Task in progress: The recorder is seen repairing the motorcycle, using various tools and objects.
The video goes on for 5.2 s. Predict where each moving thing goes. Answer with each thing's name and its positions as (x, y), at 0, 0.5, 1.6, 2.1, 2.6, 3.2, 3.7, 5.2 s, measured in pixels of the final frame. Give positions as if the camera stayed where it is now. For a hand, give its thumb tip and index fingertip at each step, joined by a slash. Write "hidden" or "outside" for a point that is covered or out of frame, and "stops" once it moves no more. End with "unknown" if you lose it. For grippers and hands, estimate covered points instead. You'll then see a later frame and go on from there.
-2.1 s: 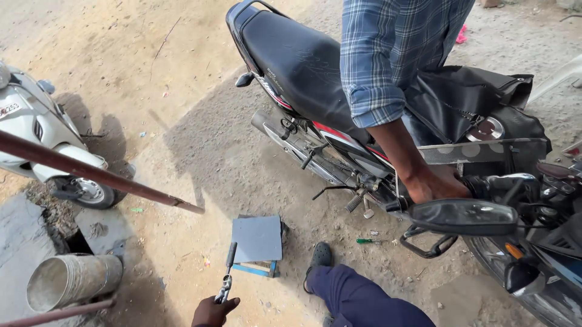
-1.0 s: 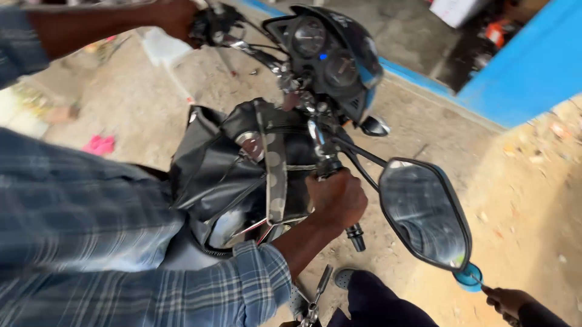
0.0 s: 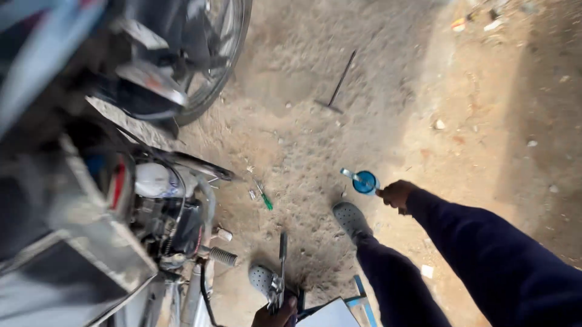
blue oil can: (365, 183) (302, 136) stops
bunch of spanners with T-handle socket wrench: (240, 319) (273, 244) (269, 243) (260, 248) stops
long silver ring spanner: hidden hidden (286, 215) (283, 211) (274, 229) (256, 264) (266, 266) (187, 261)
dirty grey rag: (402, 209) (334, 152) (326, 175) (343, 184) (337, 192) (304, 277) (302, 311) (210, 272)
right hand: (376, 195)/(387, 208) (315, 144)/(322, 149) (299, 171)/(310, 163) (321, 184)/(335, 179) (307, 193)/(321, 182) (261, 260)/(277, 245) (260, 276)/(266, 263) (175, 247)/(178, 255)

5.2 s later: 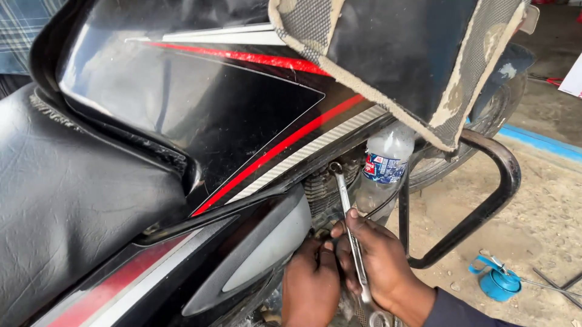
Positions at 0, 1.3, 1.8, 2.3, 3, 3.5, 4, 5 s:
long silver ring spanner: (356, 243) (362, 215) (365, 220) (348, 228) (328, 238) (346, 226) (370, 202) (345, 230)
dirty grey rag: (350, 309) hidden hidden hidden hidden hidden (346, 264) (355, 302)
left hand: (325, 245)/(325, 248) (412, 294)/(408, 296) unknown
right hand: (356, 210)/(335, 235) (365, 214)/(369, 247) (368, 211)/(373, 247) (350, 212)/(347, 237) (332, 214)/(328, 244) (345, 216)/(348, 249) (372, 201)/(383, 230) (343, 224)/(331, 246)

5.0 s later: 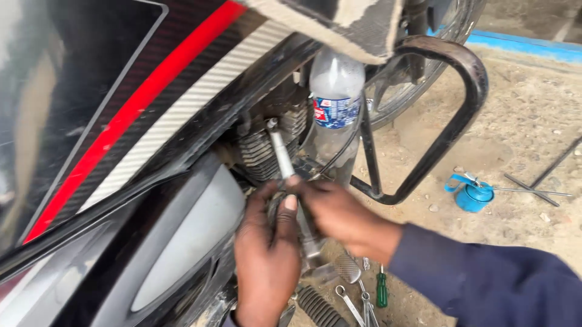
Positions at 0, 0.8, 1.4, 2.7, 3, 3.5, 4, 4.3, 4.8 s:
long silver ring spanner: (293, 186) (287, 186) (280, 185) (315, 150) (362, 229) outside stops
dirty grey rag: (314, 259) (310, 243) (278, 216) (306, 224) (306, 226) (317, 250) (342, 238) (331, 274) (323, 219)
left hand: (289, 203)/(276, 184) (291, 202)/(270, 181) (290, 203)/(267, 181) (300, 196)/(288, 182) (295, 194)/(295, 191) (311, 206)/(314, 199) (375, 260)/(352, 217) (362, 287)/(357, 272) (323, 201)/(344, 209)
right hand: (295, 178)/(289, 203) (290, 172)/(291, 202) (285, 178)/(284, 209) (324, 151)/(337, 186) (339, 208)/(364, 229) (396, 273)/(403, 255) (408, 212)/(338, 260) (430, 274)/(346, 286) (346, 262)/(332, 227)

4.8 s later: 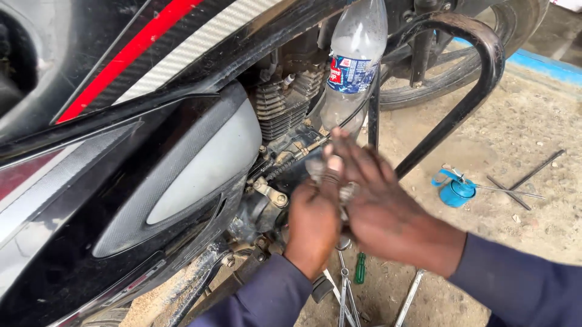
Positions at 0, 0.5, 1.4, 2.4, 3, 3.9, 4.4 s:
dirty grey rag: (335, 186) (352, 219) (326, 198) (330, 204) (330, 206) (331, 202) (329, 201)
left hand: (342, 165)/(358, 178) (350, 184)/(353, 206) (337, 173)/(315, 201) (343, 180)/(319, 204) (342, 180)/(316, 204) stops
right hand: (350, 232)/(341, 196) (375, 189)/(369, 138) (299, 77)/(303, 72) (304, 78)/(311, 70) (303, 76)/(307, 71) (301, 77)/(300, 73) (302, 76)/(298, 74)

